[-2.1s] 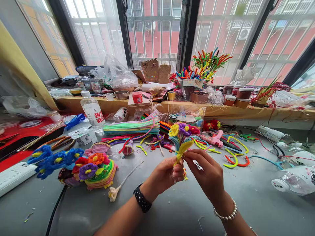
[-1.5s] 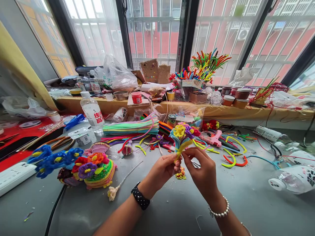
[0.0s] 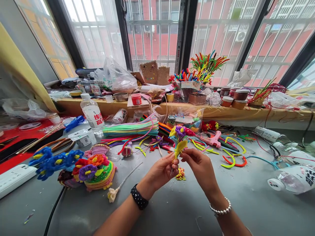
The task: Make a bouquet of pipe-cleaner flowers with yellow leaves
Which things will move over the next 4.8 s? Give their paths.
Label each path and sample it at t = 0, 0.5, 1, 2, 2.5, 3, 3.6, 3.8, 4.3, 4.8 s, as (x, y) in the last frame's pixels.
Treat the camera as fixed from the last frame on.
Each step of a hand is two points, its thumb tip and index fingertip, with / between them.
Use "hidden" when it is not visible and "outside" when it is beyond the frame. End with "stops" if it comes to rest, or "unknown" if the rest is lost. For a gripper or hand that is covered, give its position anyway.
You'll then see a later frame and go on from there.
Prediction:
multicolored pipe-cleaner flower bouquet with yellow leaves: (180, 140) (182, 141) (180, 139) (190, 148) (198, 156) (199, 158) (185, 146) (180, 142) stops
left hand: (175, 155)/(178, 156) (177, 157)/(178, 158) (176, 156)/(178, 155) (181, 163)/(183, 169) (183, 170)/(185, 178) (183, 172)/(179, 185) (179, 165)/(182, 172) (176, 162)/(177, 169) (178, 159)/(174, 169) (177, 161)/(174, 167)
right hand: (183, 154)/(181, 155) (183, 155)/(184, 156) (181, 155)/(181, 157) (187, 155)/(187, 162) (184, 161)/(180, 163) (184, 162)/(180, 160) (183, 157)/(184, 165) (182, 158)/(181, 164) (182, 160)/(181, 164) (185, 159)/(182, 164)

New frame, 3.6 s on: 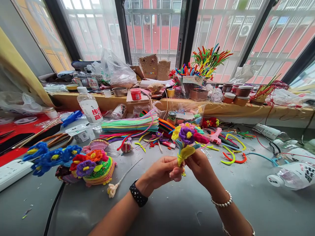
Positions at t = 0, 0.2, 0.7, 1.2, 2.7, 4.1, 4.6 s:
multicolored pipe-cleaner flower bouquet with yellow leaves: (187, 142) (181, 138) (183, 138) (183, 137) (184, 139) (186, 144) (186, 143)
left hand: (180, 161)/(183, 169) (178, 158)/(178, 166) (179, 156)/(175, 166) (178, 158)/(175, 164) (179, 159)/(181, 163) (171, 155)/(175, 148) (176, 159)/(179, 154)
right hand: (184, 154)/(185, 162) (183, 154)/(182, 160) (184, 156)/(182, 160) (186, 156)/(184, 160) (186, 155)/(187, 159) (187, 153)/(184, 153) (182, 152)/(178, 149)

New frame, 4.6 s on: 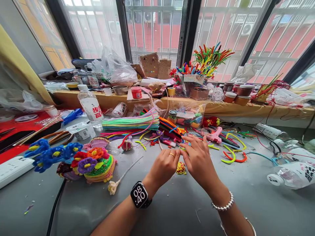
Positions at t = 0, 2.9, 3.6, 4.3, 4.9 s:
multicolored pipe-cleaner flower bouquet with yellow leaves: (187, 142) (206, 159) (188, 139) (191, 142) (191, 142)
left hand: (177, 157)/(180, 153) (187, 164)/(185, 175) (180, 157)/(180, 164) (183, 163)/(182, 167) (183, 164)/(182, 167)

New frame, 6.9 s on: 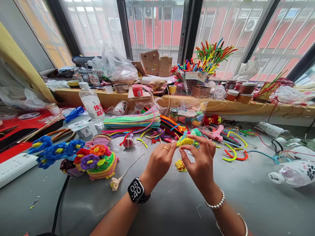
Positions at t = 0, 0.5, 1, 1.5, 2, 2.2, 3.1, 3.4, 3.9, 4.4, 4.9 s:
multicolored pipe-cleaner flower bouquet with yellow leaves: (188, 138) (186, 135) (184, 132) (183, 132) (182, 132) (183, 132) (186, 136) (187, 144) (206, 162) (180, 127) (176, 126)
left hand: (173, 150)/(177, 142) (172, 147)/(175, 141) (170, 146)/(172, 136) (170, 145)/(171, 137) (169, 145)/(170, 138) (170, 146)/(171, 139) (171, 148)/(175, 145) (174, 150)/(177, 147) (182, 158)/(185, 158) (169, 142)/(169, 139) (167, 139)/(166, 134)
right hand: (183, 149)/(181, 148) (183, 154)/(182, 153) (185, 154)/(184, 155) (186, 154)/(186, 155) (186, 155)/(185, 156) (185, 155)/(185, 156) (177, 145)/(175, 147) (175, 134)/(176, 135) (182, 137)/(184, 139) (183, 136)/(183, 139) (183, 144)/(184, 148)

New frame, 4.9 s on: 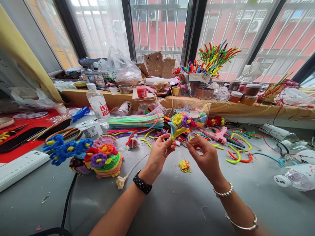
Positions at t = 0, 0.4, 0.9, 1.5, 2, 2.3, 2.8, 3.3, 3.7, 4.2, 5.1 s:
multicolored pipe-cleaner flower bouquet with yellow leaves: (181, 127) (186, 131) (189, 136) (204, 158) (190, 131) (187, 130) (186, 130) (182, 128) (185, 127) (186, 129) (196, 136)
left hand: (172, 139)/(170, 135) (176, 142)/(176, 138) (176, 148)/(181, 141) (184, 155)/(189, 152) (177, 144)/(181, 143) (178, 144)/(179, 144) (177, 143)/(178, 140) (175, 142)/(175, 138) (175, 143)/(177, 141) (177, 143)/(178, 140) (184, 150)/(185, 150)
right hand: (188, 145)/(189, 148) (188, 156)/(185, 158) (185, 148)/(187, 154) (186, 143)/(189, 148) (184, 140)/(186, 144) (185, 141)/(185, 149) (184, 145)/(182, 149) (185, 143)/(183, 144) (185, 144)/(182, 143) (184, 146)/(180, 145) (189, 151)/(179, 149)

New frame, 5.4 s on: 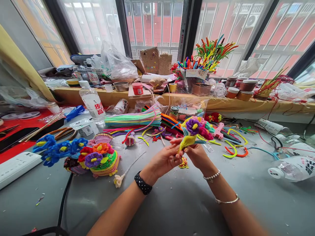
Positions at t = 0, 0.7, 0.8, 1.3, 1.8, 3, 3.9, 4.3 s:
multicolored pipe-cleaner flower bouquet with yellow leaves: (193, 132) (194, 131) (194, 131) (193, 130) (193, 131) (186, 125) (187, 126) (190, 128)
left hand: (181, 147)/(182, 148) (180, 145)/(185, 143) (180, 145)/(184, 143) (180, 145)/(184, 144) (181, 147)/(185, 146) (177, 142)/(179, 146) (179, 144)/(179, 143) (180, 145)/(181, 141)
right hand: (185, 149)/(175, 144) (181, 146)/(179, 147) (181, 146)/(179, 147) (181, 145)/(177, 142) (183, 146)/(179, 145) (187, 141)/(185, 146) (187, 145)/(183, 147) (187, 146)/(185, 150)

